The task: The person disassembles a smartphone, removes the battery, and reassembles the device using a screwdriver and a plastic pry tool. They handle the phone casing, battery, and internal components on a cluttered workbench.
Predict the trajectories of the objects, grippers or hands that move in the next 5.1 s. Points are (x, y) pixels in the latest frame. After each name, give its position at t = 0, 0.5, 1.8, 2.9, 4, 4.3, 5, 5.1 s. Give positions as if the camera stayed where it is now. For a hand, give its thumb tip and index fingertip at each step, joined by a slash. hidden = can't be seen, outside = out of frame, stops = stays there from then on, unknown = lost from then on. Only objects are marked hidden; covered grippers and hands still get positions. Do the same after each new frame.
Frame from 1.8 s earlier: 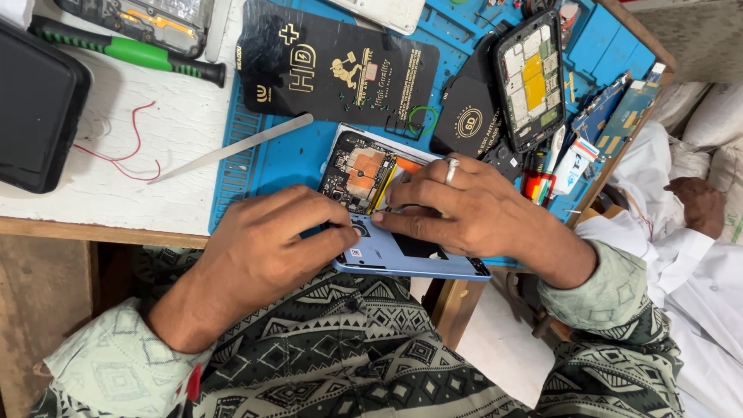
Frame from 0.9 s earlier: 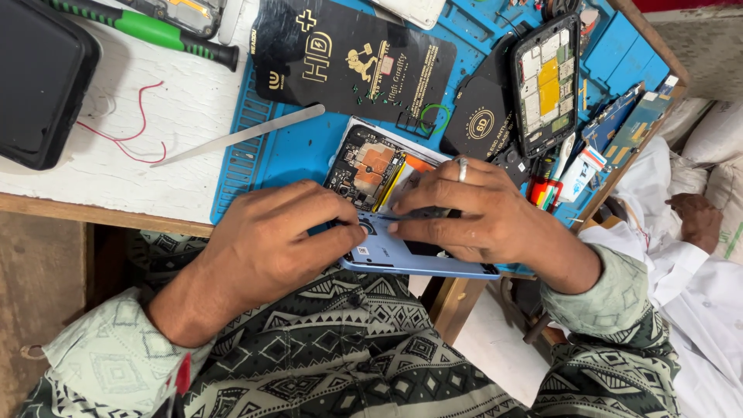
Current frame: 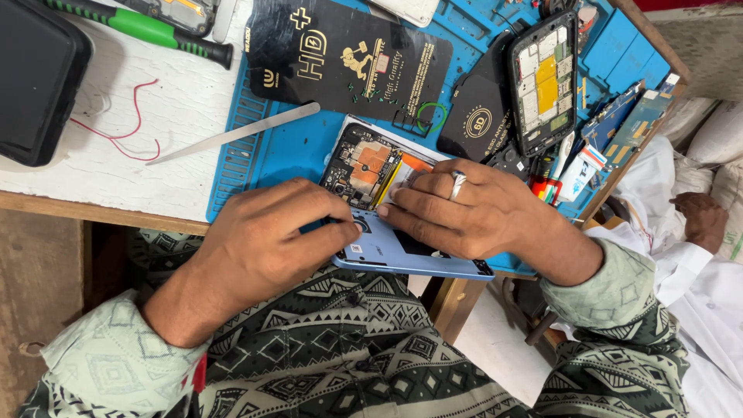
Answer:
right hand: (416, 214)/(385, 203) (405, 207)/(380, 201) (406, 208)/(370, 199) (393, 213)/(370, 203) (401, 202)/(369, 200) (398, 203)/(368, 198) stops

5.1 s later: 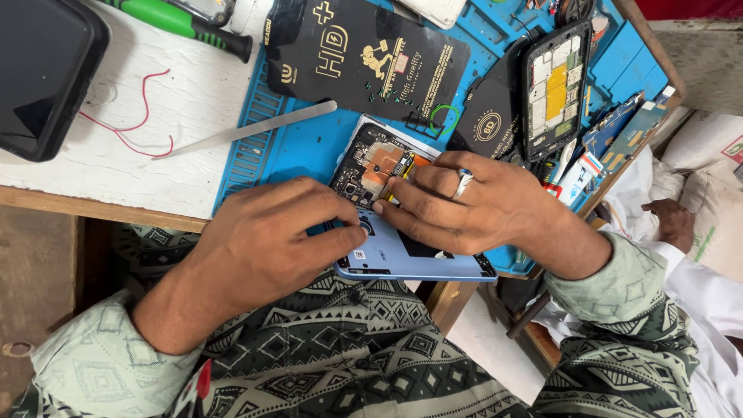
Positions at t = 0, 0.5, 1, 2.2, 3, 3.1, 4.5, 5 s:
light blue phone back cover: (413, 250) (407, 255) (395, 260) (387, 265) (402, 263) stops
left hand: (342, 248)/(354, 237) (333, 263)/(348, 249) (329, 263)/(340, 252) (340, 258)/(339, 249) (337, 257)/(342, 250) (337, 257)/(343, 250) (338, 250)/(351, 245) (336, 248)/(347, 247)
right hand: (407, 205)/(381, 199) (404, 200)/(377, 199) (406, 208)/(375, 204) (389, 222)/(374, 204) (402, 212)/(385, 204) (401, 213)/(384, 205) (429, 211)/(405, 197) (425, 213)/(417, 199)

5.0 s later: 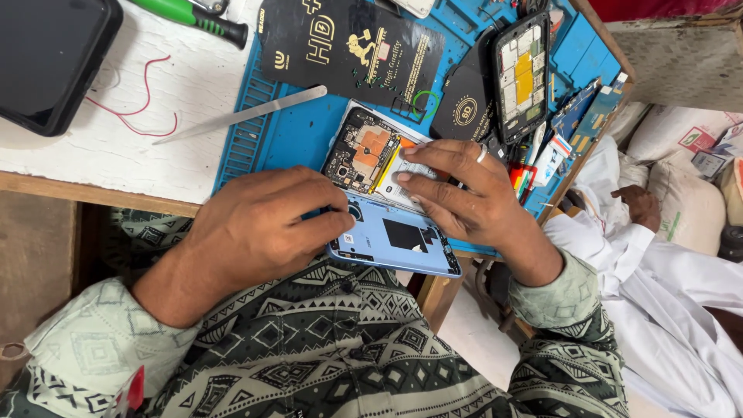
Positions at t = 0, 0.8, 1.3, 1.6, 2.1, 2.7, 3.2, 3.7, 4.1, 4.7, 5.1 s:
light blue phone back cover: (392, 236) (395, 230) (395, 230) (389, 232) (396, 240) (403, 235) (407, 230) stops
left hand: (328, 228)/(339, 224) (335, 228)/(343, 222) (335, 228)/(341, 223) (331, 230)/(342, 224) (332, 227)/(347, 222) (339, 227)/(348, 219) (349, 230)/(348, 217) (346, 229)/(349, 218) (346, 230)/(347, 218) (354, 235)/(369, 218) (352, 235)/(372, 217)
right hand: (412, 193)/(402, 178) (396, 214)/(404, 196) (408, 205)/(406, 194) (408, 204)/(401, 192) (411, 208)/(404, 195) (401, 225)/(404, 187) (408, 214)/(404, 189) (408, 203)/(400, 184) (412, 201)/(399, 185) (393, 209)/(379, 173) (403, 201)/(374, 172)

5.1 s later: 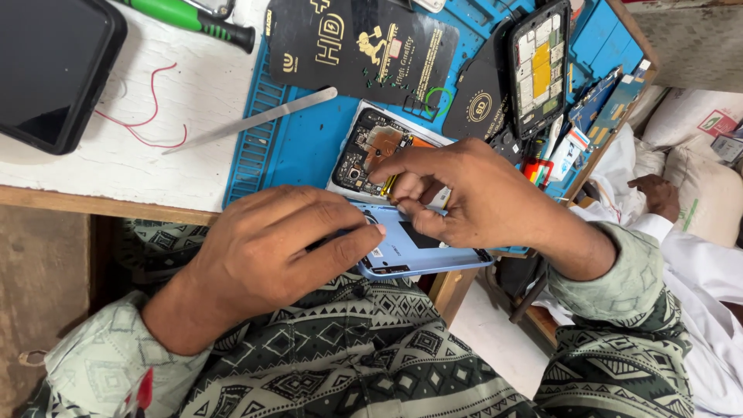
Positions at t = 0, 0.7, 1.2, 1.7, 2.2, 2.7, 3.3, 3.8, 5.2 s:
left hand: (355, 248)/(376, 230) (355, 253)/(370, 231) (355, 251)/(370, 230) (360, 254)/(372, 232) (357, 255)/(369, 236) (360, 254)/(366, 236) stops
right hand: (409, 207)/(377, 177) (414, 211)/(379, 181) (412, 209)/(377, 187) (413, 214)/(377, 188) (415, 214)/(380, 184) (414, 212)/(384, 189) (413, 213)/(383, 189) (414, 211)/(388, 194) (413, 214)/(389, 196)

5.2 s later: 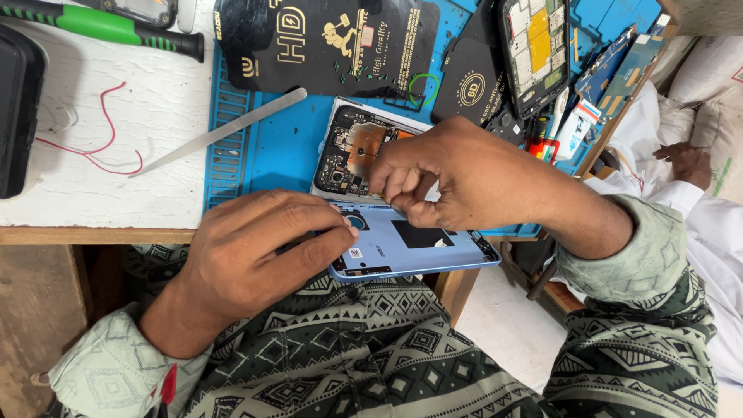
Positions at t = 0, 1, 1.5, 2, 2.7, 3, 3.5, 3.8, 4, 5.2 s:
light blue phone back cover: (412, 240) (381, 242) (354, 235) (325, 208) (308, 200) (340, 248) (329, 247) (353, 245) (361, 243) (364, 226)
left hand: (343, 250)/(347, 232) (294, 239)/(317, 229) (288, 196)/(302, 187) (276, 200)/(279, 196) (259, 203)/(260, 191) (238, 302)/(250, 273) (248, 328)/(252, 267) (271, 311)/(282, 249) (276, 311)/(288, 251) (287, 292)/(302, 227)
right hand: (405, 206)/(378, 189) (400, 214)/(384, 179) outside unknown

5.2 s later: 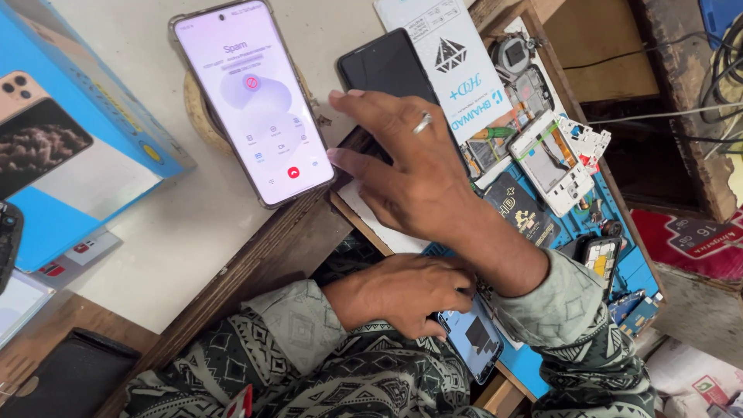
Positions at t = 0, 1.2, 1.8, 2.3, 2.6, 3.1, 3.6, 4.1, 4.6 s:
light blue phone back cover: (470, 334) (487, 358) (459, 345) stops
black plastic motherboard cover: (556, 360) (556, 360) (556, 360) (574, 322) (584, 333) (575, 325) (542, 297) (543, 299) (516, 288)
left hand: (437, 342)/(462, 313) (473, 362)/(486, 332) (463, 340)/(474, 310) (481, 307)/(484, 294) (486, 305)/(488, 294) (525, 318)/(527, 289) (519, 312)/(507, 300) (494, 280)/(488, 270) (479, 290)/(499, 285)
right hand: (363, 180)/(337, 155) (586, 364)/(596, 362) (586, 339)/(602, 336) (555, 343)/(582, 333) (567, 354)/(598, 343) (564, 340)/(585, 336) (540, 308)/(558, 281) (549, 308)/(559, 293) (512, 303)/(521, 281)

